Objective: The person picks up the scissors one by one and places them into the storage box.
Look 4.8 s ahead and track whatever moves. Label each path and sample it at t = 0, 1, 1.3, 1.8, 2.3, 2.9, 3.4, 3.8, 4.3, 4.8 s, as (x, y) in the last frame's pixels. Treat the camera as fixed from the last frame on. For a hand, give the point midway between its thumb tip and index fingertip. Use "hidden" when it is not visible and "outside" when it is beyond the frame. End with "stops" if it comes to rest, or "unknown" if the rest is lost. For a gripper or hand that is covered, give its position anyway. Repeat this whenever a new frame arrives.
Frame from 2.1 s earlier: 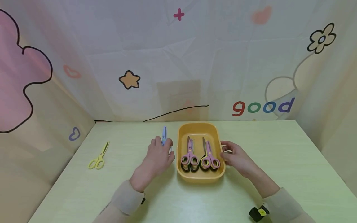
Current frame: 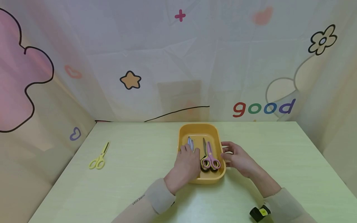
yellow scissors: (102, 157) (102, 157) (102, 157) (102, 157) (102, 157) (102, 157) (102, 157) (102, 156) (104, 155) (112, 155)
left hand: (197, 155) (186, 147) (178, 147) (165, 149) (152, 151) (136, 152) (122, 153) (119, 154) (117, 158) unknown

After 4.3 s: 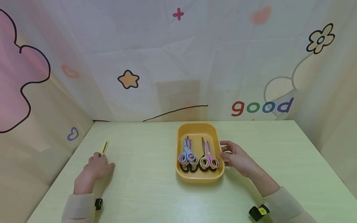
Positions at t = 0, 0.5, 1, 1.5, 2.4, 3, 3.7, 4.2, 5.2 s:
yellow scissors: (102, 155) (111, 155) (120, 155) (129, 154) (128, 155) (128, 154) (130, 152) (136, 144) (169, 141)

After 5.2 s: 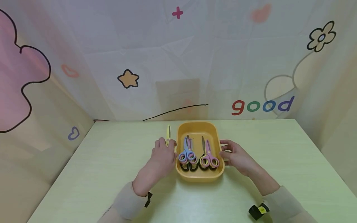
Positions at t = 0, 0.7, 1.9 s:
yellow scissors: (168, 140) (186, 141) (185, 150)
left hand: (178, 147) (193, 145) (192, 150)

